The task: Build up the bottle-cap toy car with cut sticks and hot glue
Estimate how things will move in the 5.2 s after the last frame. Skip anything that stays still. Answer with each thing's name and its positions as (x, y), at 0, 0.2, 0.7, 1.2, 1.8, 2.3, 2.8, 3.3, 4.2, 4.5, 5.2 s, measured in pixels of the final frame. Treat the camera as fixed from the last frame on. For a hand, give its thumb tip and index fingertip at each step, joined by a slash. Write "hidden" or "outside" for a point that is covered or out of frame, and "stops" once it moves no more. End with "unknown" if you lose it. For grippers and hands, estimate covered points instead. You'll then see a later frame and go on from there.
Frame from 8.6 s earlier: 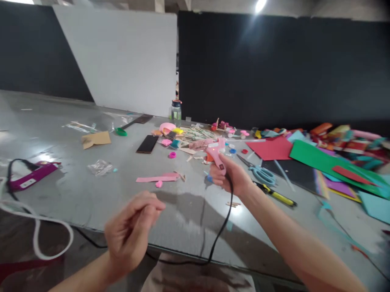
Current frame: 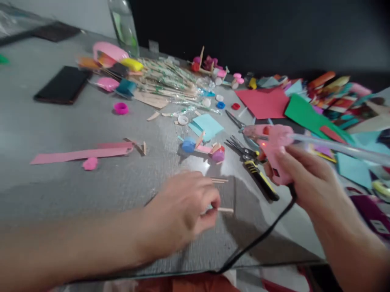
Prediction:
pink hot glue gun: (274, 144) (208, 125) (142, 138) (149, 137) stops
short wooden stick: (224, 210) (234, 244) (196, 235) (214, 201) (210, 196) (211, 198) (212, 196) (212, 194) (212, 193) (212, 192) (210, 196)
short wooden stick: (219, 179) (219, 179) (219, 179) (219, 179) (219, 181) (217, 191) (215, 190) (215, 189) (215, 189) (218, 187) (215, 191)
left hand: (214, 207)/(212, 212) (213, 233)/(212, 246) (174, 232)/(177, 244) (199, 202)/(201, 207) (195, 193)/(198, 197) (198, 195)/(201, 201) (201, 194)/(203, 200) (204, 193)/(205, 197) (209, 195)/(206, 195) (208, 193)/(204, 193) (206, 197)/(204, 209)
right hand: (270, 150)/(264, 164) (214, 132)/(221, 144) (154, 144)/(161, 146) (223, 182)/(222, 185) (227, 184)/(225, 187) (228, 196)/(224, 199) (224, 193)/(220, 196) (220, 191)/(219, 197) (219, 191)/(217, 195) (218, 191)/(219, 202) (219, 195)/(223, 205)

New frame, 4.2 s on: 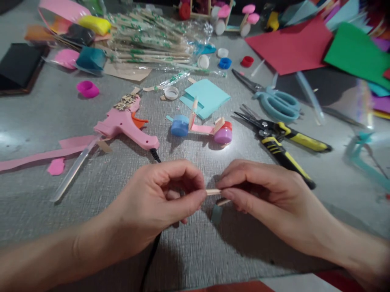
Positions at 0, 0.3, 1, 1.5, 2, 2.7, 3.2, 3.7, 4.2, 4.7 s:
short wooden stick: (212, 193) (213, 192) (211, 194) (211, 196) (213, 195) (213, 200) (213, 198) (213, 185) (215, 186) (218, 189)
short wooden stick: (215, 191) (219, 188) (216, 193) (217, 195) (217, 193) (219, 198) (216, 194) (213, 183) (215, 182) (218, 186)
left hand: (208, 197)/(203, 197) (205, 195)/(200, 195) (204, 198)/(203, 214) (207, 202)/(204, 216) (203, 199)/(204, 209) (203, 201)/(199, 215) (206, 197)/(203, 209) (201, 193)/(200, 187) (198, 194)/(199, 189) (187, 211)/(178, 238)
right hand: (223, 191)/(220, 197) (221, 192)/(223, 205) (222, 196)/(229, 210) (221, 199)/(228, 213) (224, 199)/(234, 213) (224, 210)/(235, 219) (224, 196)/(236, 211) (228, 181)/(228, 189) (234, 177)/(233, 184) (238, 196)/(241, 205)

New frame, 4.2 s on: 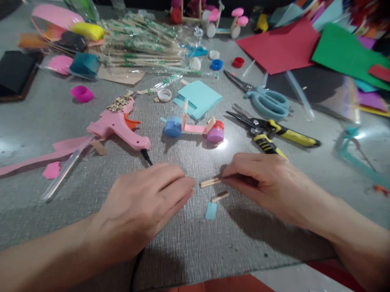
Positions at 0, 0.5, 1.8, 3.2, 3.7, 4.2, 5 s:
pink hot glue gun: (115, 124) (115, 124) (115, 124) hidden hidden hidden (365, 154)
short wooden stick: (210, 184) (213, 187) (213, 187) (213, 187) (213, 187) (211, 170) (198, 168)
short wooden stick: (210, 181) (213, 185) (213, 185) (213, 185) (213, 185) (210, 167) (198, 165)
short wooden stick: (220, 197) (218, 197) (216, 205) stops
left hand: (191, 192)/(193, 187) (179, 209)/(171, 234) unknown
right hand: (227, 175)/(226, 181) (230, 193)/(234, 202) (227, 178)/(222, 177) unknown

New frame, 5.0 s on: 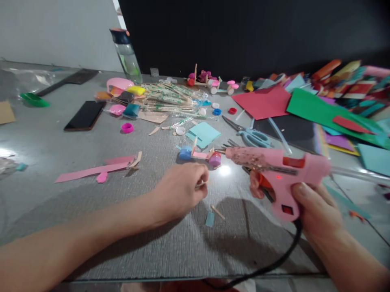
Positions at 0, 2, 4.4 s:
pink hot glue gun: (282, 172) (286, 174) (263, 193)
left hand: (203, 185)/(204, 185) (207, 203)/(204, 205) (192, 177)/(192, 178)
right hand: (291, 182)/(267, 176) (289, 187)/(291, 176) (273, 205)/(254, 208)

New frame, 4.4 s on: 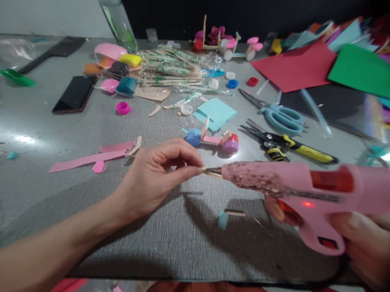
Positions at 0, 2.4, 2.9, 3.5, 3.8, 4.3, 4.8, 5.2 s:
pink hot glue gun: (308, 195) (312, 192) (314, 189) (287, 124) (165, 90) (134, 116) (146, 116) (146, 116)
short wooden stick: (211, 174) (205, 164) (204, 163) (115, 86) hidden hidden (178, 182) (223, 181)
short wooden stick: (212, 172) (206, 162) (204, 160) hidden hidden hidden (179, 176) (224, 178)
left hand: (203, 169)/(203, 171) (194, 159)/(196, 157) (193, 158)/(194, 157) unknown
right hand: (324, 212)/(285, 209) (322, 203)/(282, 208) (324, 202)/(289, 201) (306, 130)/(263, 156) (141, 83)/(175, 115) (115, 114)/(139, 134) (235, 205)/(231, 203) (244, 206)/(245, 214)

